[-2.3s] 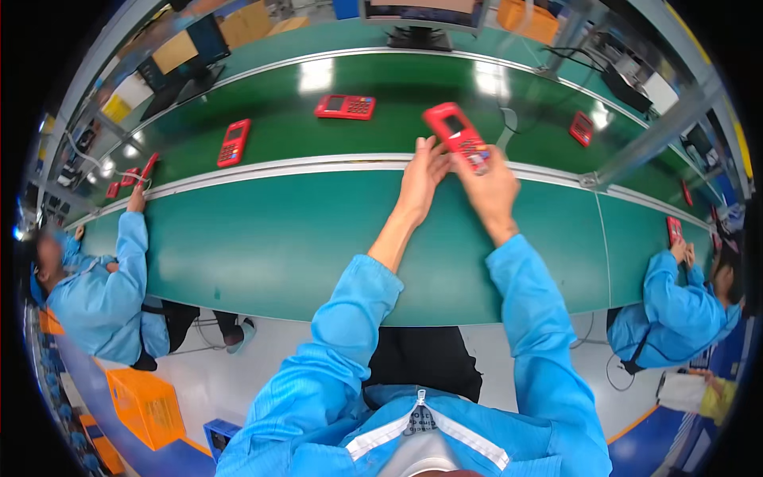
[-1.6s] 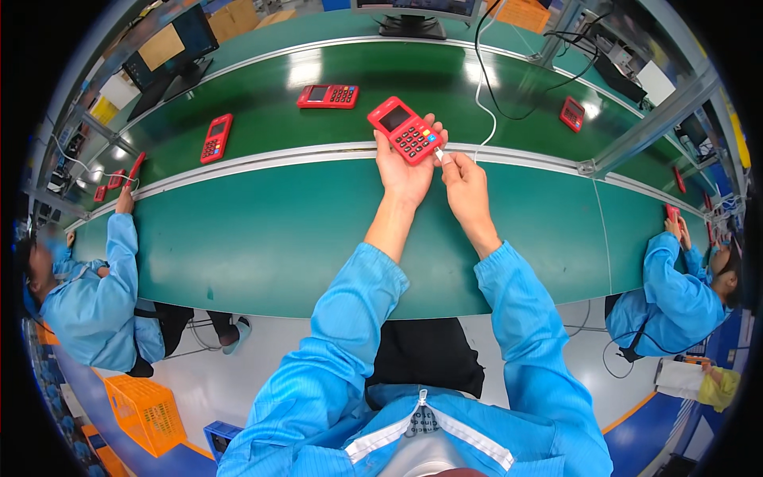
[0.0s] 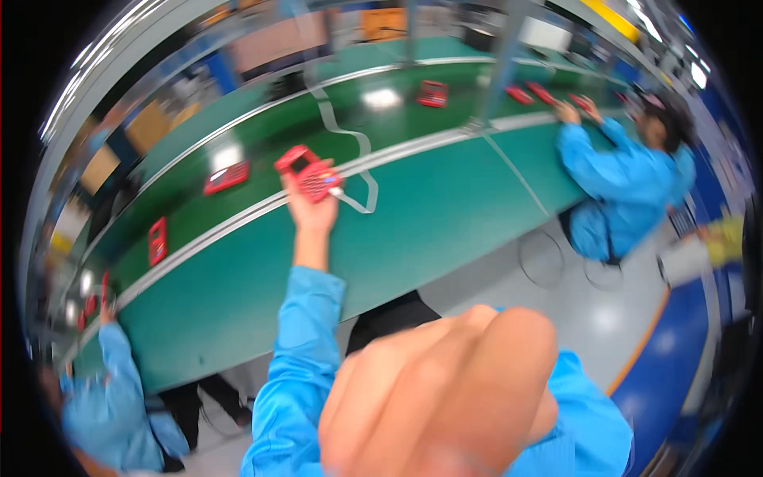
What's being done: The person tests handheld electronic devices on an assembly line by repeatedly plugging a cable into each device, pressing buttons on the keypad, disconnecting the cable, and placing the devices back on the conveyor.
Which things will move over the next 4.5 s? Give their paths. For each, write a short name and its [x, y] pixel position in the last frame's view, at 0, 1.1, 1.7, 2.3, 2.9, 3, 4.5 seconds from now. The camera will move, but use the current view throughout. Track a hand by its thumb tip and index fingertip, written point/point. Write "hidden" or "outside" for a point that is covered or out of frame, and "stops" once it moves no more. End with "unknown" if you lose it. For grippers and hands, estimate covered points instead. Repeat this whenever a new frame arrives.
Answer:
red handheld keypad terminal: [309, 173] [325, 190] [302, 187] [306, 184] [306, 186] hidden [309, 184]
white charging cable: [355, 141] [324, 100] [306, 105] [310, 107] [309, 102] [309, 103] [321, 116]
left hand: [280, 174]/[310, 159] [284, 182]/[312, 173] [273, 188]/[297, 172] stops
right hand: [424, 432]/[350, 397] [333, 218]/[332, 191] [320, 201]/[322, 203] [323, 209]/[326, 209] stops

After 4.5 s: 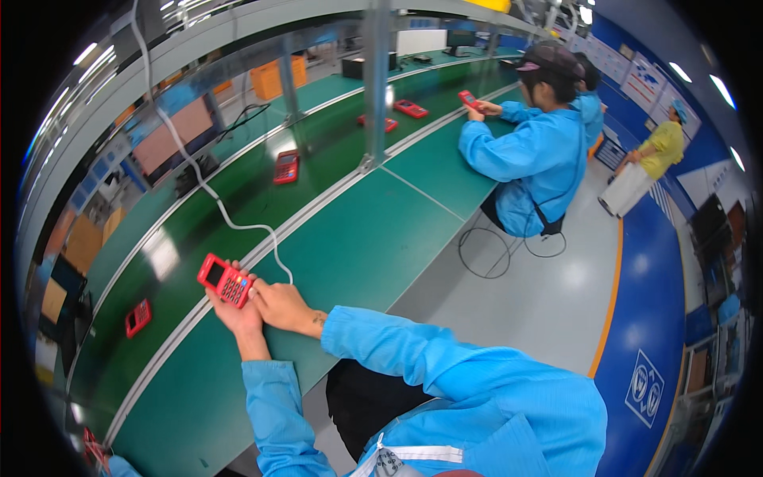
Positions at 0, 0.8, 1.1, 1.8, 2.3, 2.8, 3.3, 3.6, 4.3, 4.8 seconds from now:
red handheld keypad terminal: [225, 280] [198, 311] [196, 316] [175, 279] [160, 299] [130, 331] stops
white charging cable: [219, 205] [228, 213] [236, 216] [249, 216] [250, 216] [243, 211] [240, 206] stops
left hand: [205, 287]/[224, 265] [204, 294]/[221, 268] [205, 295]/[220, 269] [188, 269]/[184, 272] [214, 267]/[197, 275] [242, 289]/[233, 275] [265, 287]/[268, 286] stops
right hand: [249, 294]/[254, 292] [252, 297]/[258, 297] [257, 294]/[264, 298] [270, 301]/[276, 304] [275, 306]/[281, 307] [274, 306]/[274, 302] [277, 302]/[277, 298] [275, 305]/[277, 302] stops

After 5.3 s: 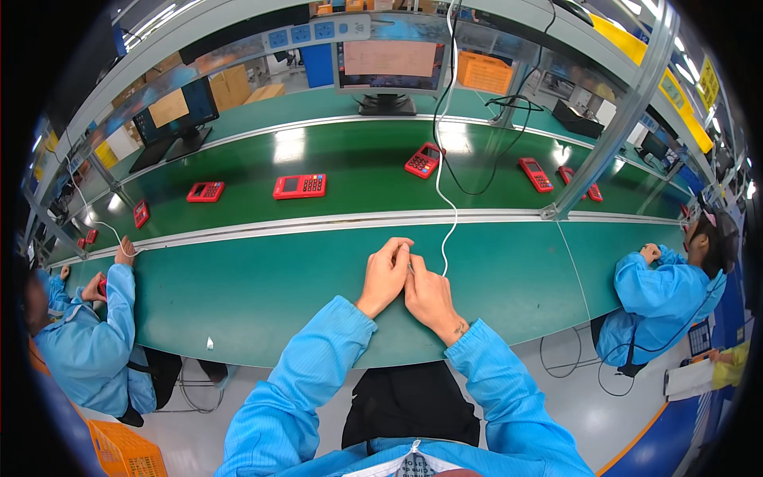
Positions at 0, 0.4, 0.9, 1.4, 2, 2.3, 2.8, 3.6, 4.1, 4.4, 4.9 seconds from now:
red handheld keypad terminal: [535, 175] [535, 175] [535, 175] [535, 175] [535, 175] [535, 175] [506, 166] [290, 250] [361, 233] [379, 230] [378, 228]
white charging cable: [440, 161] [440, 164] [440, 164] [440, 164] [441, 161] [486, 133] [540, 106] [420, 120] [435, 169] [440, 173] [437, 183]
left hand: [406, 246]/[410, 244] [406, 246]/[409, 245] [407, 247]/[411, 246] [408, 247]/[411, 246] [409, 247]/[412, 241] [417, 256]/[417, 243] [422, 261]/[423, 247] [370, 214]/[394, 201] [325, 218]/[357, 201] stops
right hand: [406, 272]/[408, 260] [406, 272]/[408, 261] [407, 272]/[408, 261] [407, 272]/[408, 262] [413, 265]/[412, 258] [485, 213]/[486, 207] [519, 178]/[535, 177] [414, 229]/[438, 199] [396, 245]/[404, 237] [403, 240]/[399, 253] [400, 242]/[390, 257]

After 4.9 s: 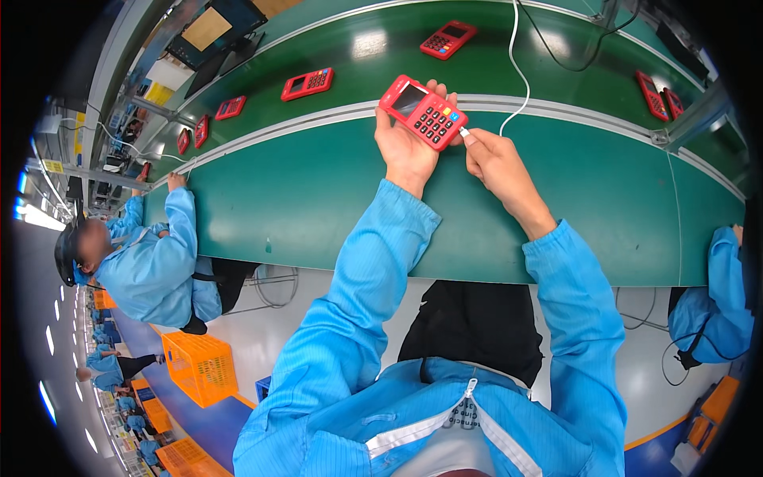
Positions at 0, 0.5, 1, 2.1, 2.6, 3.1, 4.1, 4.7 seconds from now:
red handheld keypad terminal: [423, 112] [422, 114] [408, 110] [424, 117] [418, 109] [431, 109] stops
white charging cable: [515, 64] [512, 52] [522, 20] outside [532, 20] [523, 31] [528, 38] [525, 38]
left hand: [383, 102]/[415, 83] [378, 105]/[426, 87] [377, 95]/[429, 78] [397, 99]/[435, 84] [388, 97]/[427, 81] [395, 94]/[433, 83] stops
right hand: [468, 133]/[455, 150] [470, 139]/[463, 158] [474, 140]/[469, 155] [480, 139]/[480, 142] [480, 143]/[481, 148] [475, 147]/[476, 147] stops

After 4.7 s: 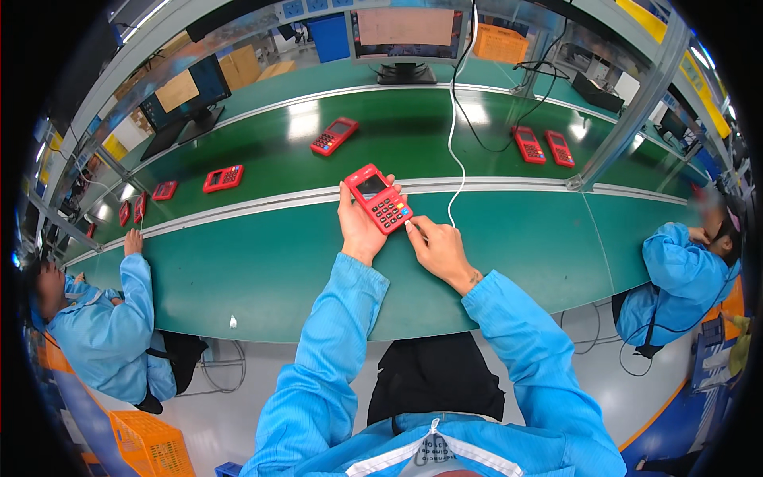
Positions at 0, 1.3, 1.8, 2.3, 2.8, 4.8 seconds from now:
red handheld keypad terminal: [378, 198] [378, 196] [372, 191] [376, 187] [377, 187] [413, 183]
white charging cable: [453, 125] [448, 125] [429, 88] [432, 89] [431, 66] [478, 137]
right hand: [410, 227]/[411, 226] [410, 223]/[412, 221] [400, 218]/[407, 220] [404, 217]/[407, 217] [404, 215]/[407, 216] [416, 215]/[426, 204]

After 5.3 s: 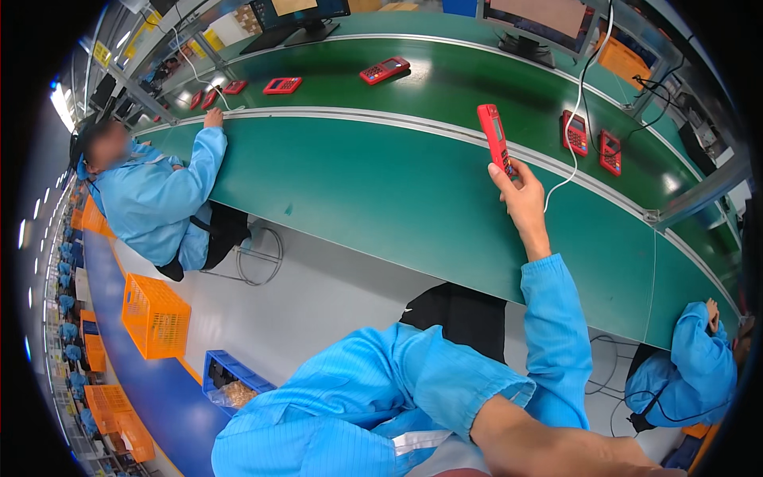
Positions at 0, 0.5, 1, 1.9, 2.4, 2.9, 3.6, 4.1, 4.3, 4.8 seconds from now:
red handheld keypad terminal: [496, 142] [491, 145] [495, 143] [495, 136] [481, 133] [478, 127] [483, 135] [487, 142] [488, 141] [485, 136]
white charging cable: [573, 113] [568, 116] [569, 118] [559, 66] [544, 64] [546, 68] [558, 77] [566, 105] [570, 103] [609, 69]
right hand: [491, 168]/[502, 165] [487, 173]/[499, 169] [491, 171]/[502, 165] [478, 166]/[513, 149] [471, 163]/[506, 147] [486, 165]/[504, 155] [494, 179]/[505, 170] [500, 181]/[506, 175] [502, 181]/[510, 174] [516, 177]/[514, 179]

